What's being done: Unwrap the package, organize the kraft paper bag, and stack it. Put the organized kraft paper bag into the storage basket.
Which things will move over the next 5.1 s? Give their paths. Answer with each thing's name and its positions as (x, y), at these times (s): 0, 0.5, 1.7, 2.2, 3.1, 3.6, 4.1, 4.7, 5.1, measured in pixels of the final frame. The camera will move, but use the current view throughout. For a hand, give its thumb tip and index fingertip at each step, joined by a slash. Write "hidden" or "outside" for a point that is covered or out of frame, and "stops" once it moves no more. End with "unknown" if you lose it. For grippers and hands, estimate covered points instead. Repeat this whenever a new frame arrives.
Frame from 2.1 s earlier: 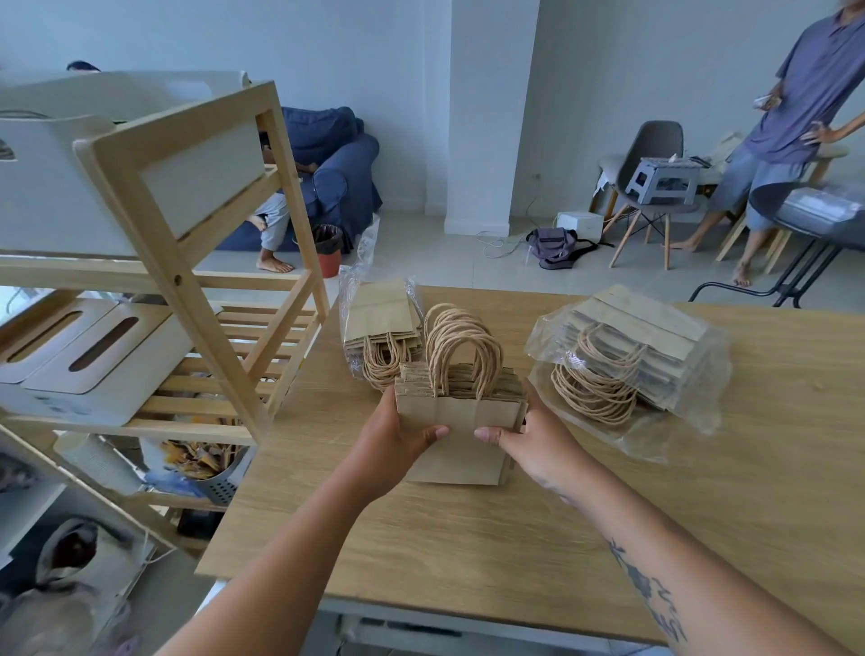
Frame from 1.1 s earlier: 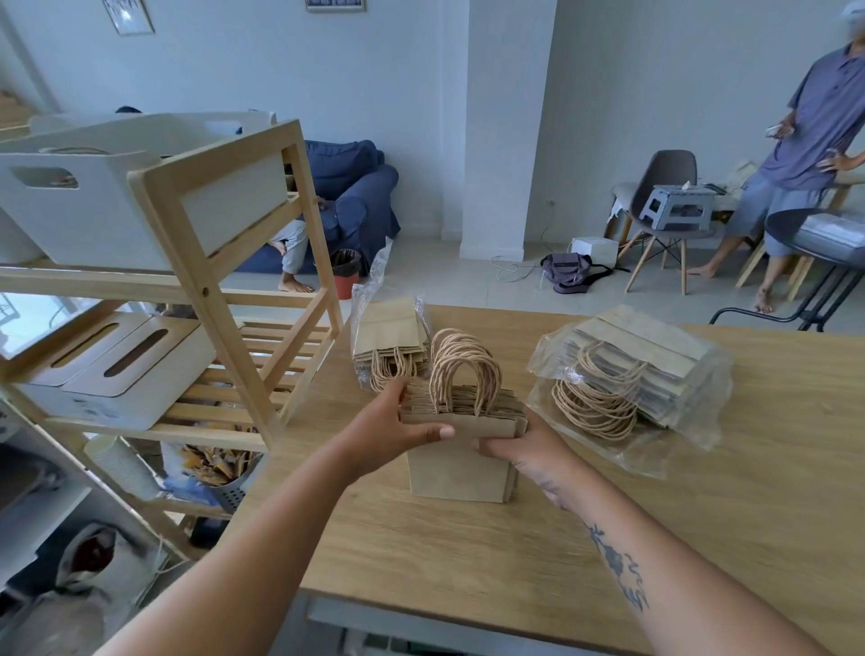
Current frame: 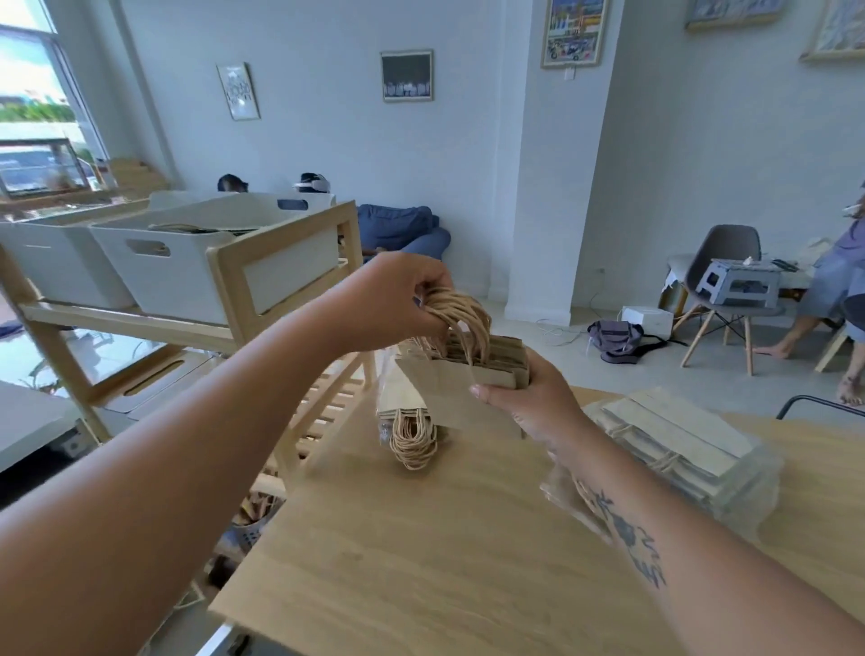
stack of small kraft paper bags: (466, 383) (271, 154) (221, 216) (250, 222) (241, 216) (231, 221) stops
left hand: (441, 324)/(436, 318) (229, 141)/(220, 120) (209, 248)/(213, 203) (251, 243)/(246, 216) (251, 258)/(247, 213) (240, 206)/(232, 191) (345, 253)/(340, 237) (378, 454)/(365, 425) (365, 527)/(359, 494)
right hand: (473, 394)/(479, 359) (302, 184)/(312, 164) (272, 250)/(264, 210) (297, 232)/(297, 230) (267, 208)/(280, 220) (283, 207)/(292, 206) (373, 271)/(374, 258) (430, 431)/(431, 419) (412, 520)/(425, 507)

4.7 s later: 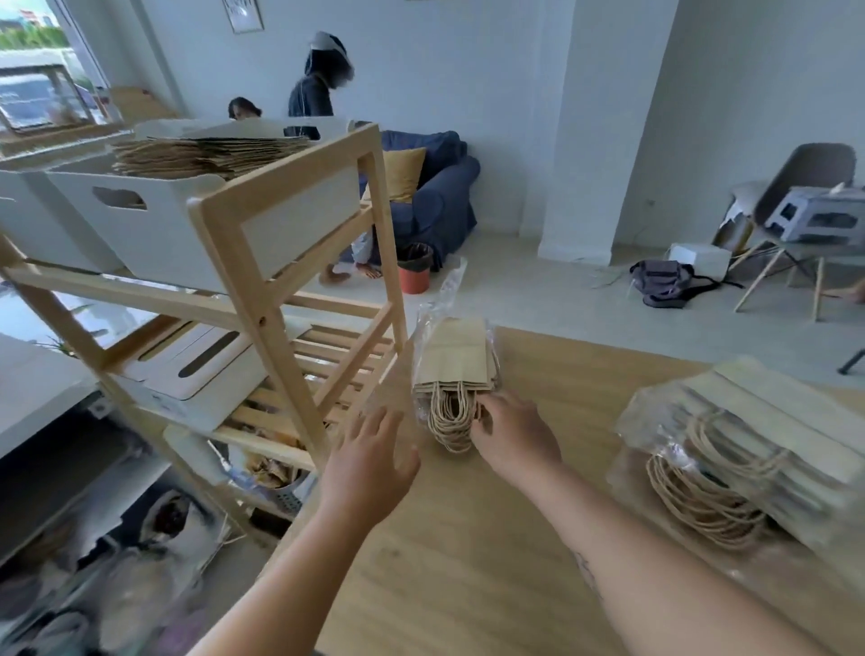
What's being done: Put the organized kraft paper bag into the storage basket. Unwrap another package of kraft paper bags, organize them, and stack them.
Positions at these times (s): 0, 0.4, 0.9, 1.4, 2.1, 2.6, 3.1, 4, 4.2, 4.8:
stack of large kraft paper bags: hidden hidden hidden hidden hidden hidden (766, 433) (778, 417) (783, 379) (826, 547)
plastic-wrapped pack of large kraft bags: (750, 457) (750, 457) (750, 457) (750, 457) (750, 457) (763, 452) (742, 463) (747, 470) (745, 471) (658, 435)
left hand: (418, 445)/(401, 406) (404, 519)/(395, 476) (500, 582)/(506, 537) (572, 595)/(576, 556) (622, 529)/(616, 492) (712, 398)/(711, 395) (744, 350)/(744, 356) (759, 329)/(757, 336) (783, 298)/(777, 307) (734, 362)/(747, 361)
right hand: (478, 415)/(477, 398) (457, 509)/(468, 490) (577, 562)/(597, 547) (720, 640)/(742, 619) (718, 638)/(744, 613) (684, 530)/(708, 507) (669, 479)/(686, 481) (730, 442)/(746, 457) (841, 399)/(836, 413) outside

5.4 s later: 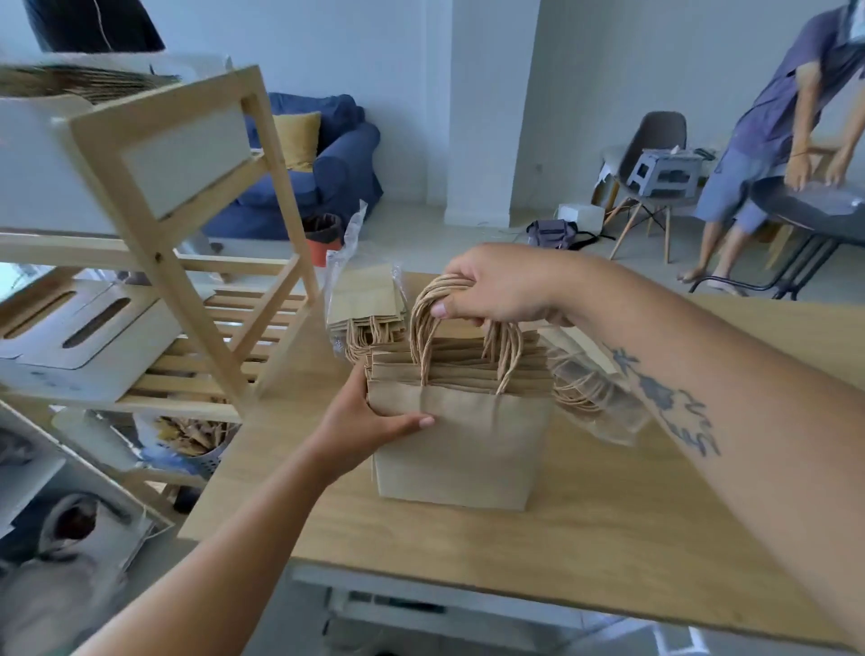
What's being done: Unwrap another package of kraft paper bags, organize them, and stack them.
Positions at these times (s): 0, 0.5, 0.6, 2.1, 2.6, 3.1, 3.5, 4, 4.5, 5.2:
stack of large kraft paper bags: (459, 426) (457, 429) (453, 427) (326, 504) (399, 505) (427, 514) (428, 511) (417, 505) (418, 507) (419, 500)
left hand: (435, 422)/(406, 358) (428, 421)/(419, 379) (427, 421)/(416, 378) (284, 456)/(257, 426) (387, 467)/(376, 420) (378, 478)/(372, 429) (313, 454)/(272, 429) (297, 448)/(302, 434) (265, 455)/(258, 436) (298, 463)/(282, 432)
right hand: (427, 310)/(448, 316) (492, 408)/(502, 324) (483, 397)/(493, 339) (368, 465)/(392, 426) (498, 488)/(514, 464) (470, 493)/(485, 450) (494, 488)/(501, 450) (468, 479)/(476, 441) stops

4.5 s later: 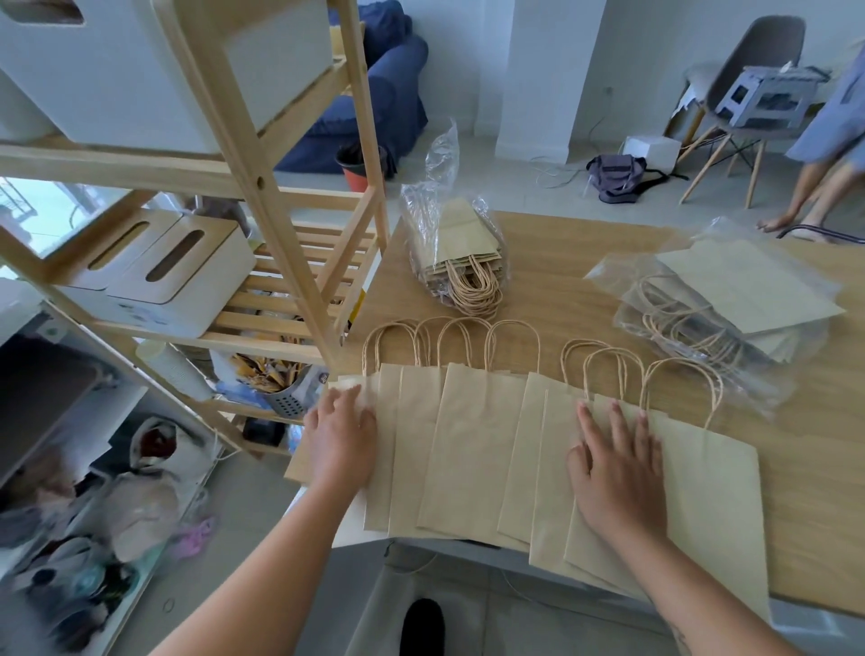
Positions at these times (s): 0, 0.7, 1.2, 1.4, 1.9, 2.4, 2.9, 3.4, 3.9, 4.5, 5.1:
stack of large kraft paper bags: (527, 467) (528, 459) (537, 462) (534, 461) (535, 465) (530, 469) (512, 472) (504, 470) (514, 445) (559, 361) (561, 367)
left hand: (364, 403)/(352, 382) (401, 414)/(377, 380) (412, 420)/(376, 377) (411, 421)/(376, 377) (402, 413)/(358, 371) (418, 396)/(354, 373) (462, 394)/(390, 374) (497, 393)/(441, 412) (505, 383)/(462, 374) (542, 345)/(494, 275) (526, 368)/(498, 314)
right hand: (580, 445)/(587, 405) (579, 445)/(587, 406) (575, 446)/(596, 404) (575, 446)/(596, 404) (614, 438)/(629, 409) (632, 456)/(659, 425) (551, 410)/(584, 380) (526, 421)/(583, 394) (537, 404)/(561, 398) (593, 364)/(635, 314) (594, 376)/(609, 342)

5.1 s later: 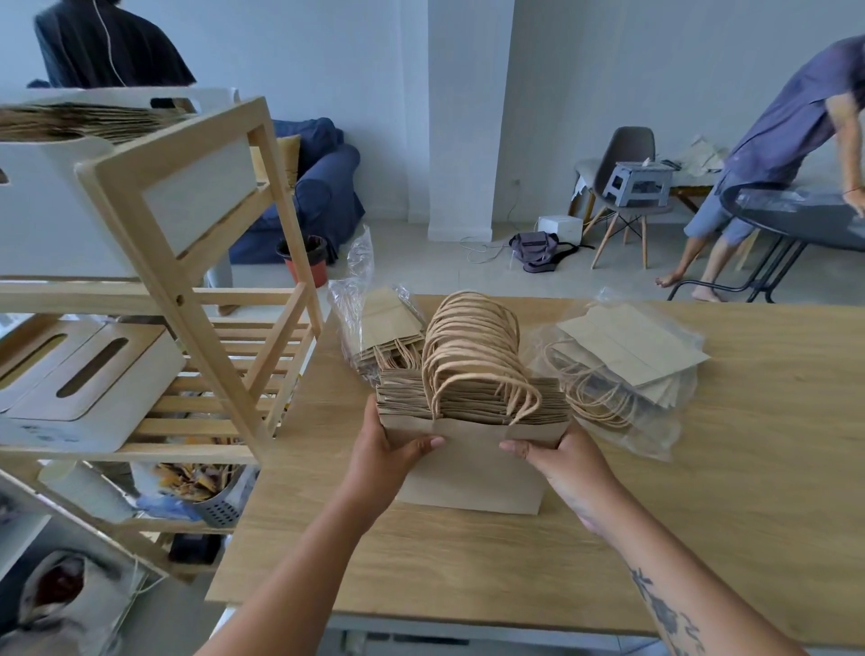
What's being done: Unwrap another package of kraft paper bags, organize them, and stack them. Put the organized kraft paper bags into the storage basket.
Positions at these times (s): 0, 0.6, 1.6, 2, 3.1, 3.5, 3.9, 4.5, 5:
stack of large kraft paper bags: (472, 440) (471, 431) (473, 438) (479, 439) outside outside outside outside outside
left hand: (441, 444)/(411, 396) (440, 439)/(412, 400) (483, 390)/(453, 277) (455, 358)/(463, 346) outside outside outside outside outside
right hand: (499, 445)/(511, 410) (499, 439)/(505, 412) (498, 446)/(498, 424) (499, 449)/(498, 435) outside outside outside outside outside

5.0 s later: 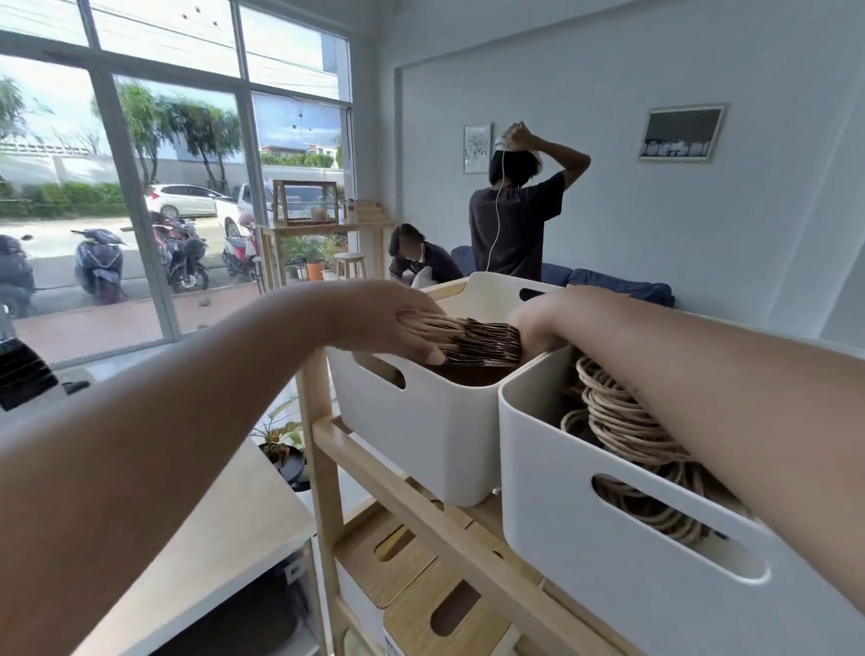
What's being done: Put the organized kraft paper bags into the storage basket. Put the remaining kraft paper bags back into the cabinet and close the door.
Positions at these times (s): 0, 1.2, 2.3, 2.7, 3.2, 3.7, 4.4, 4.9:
left hand: (444, 362)/(443, 330) outside outside outside outside outside unknown
right hand: (521, 372)/(523, 361) outside outside outside outside unknown

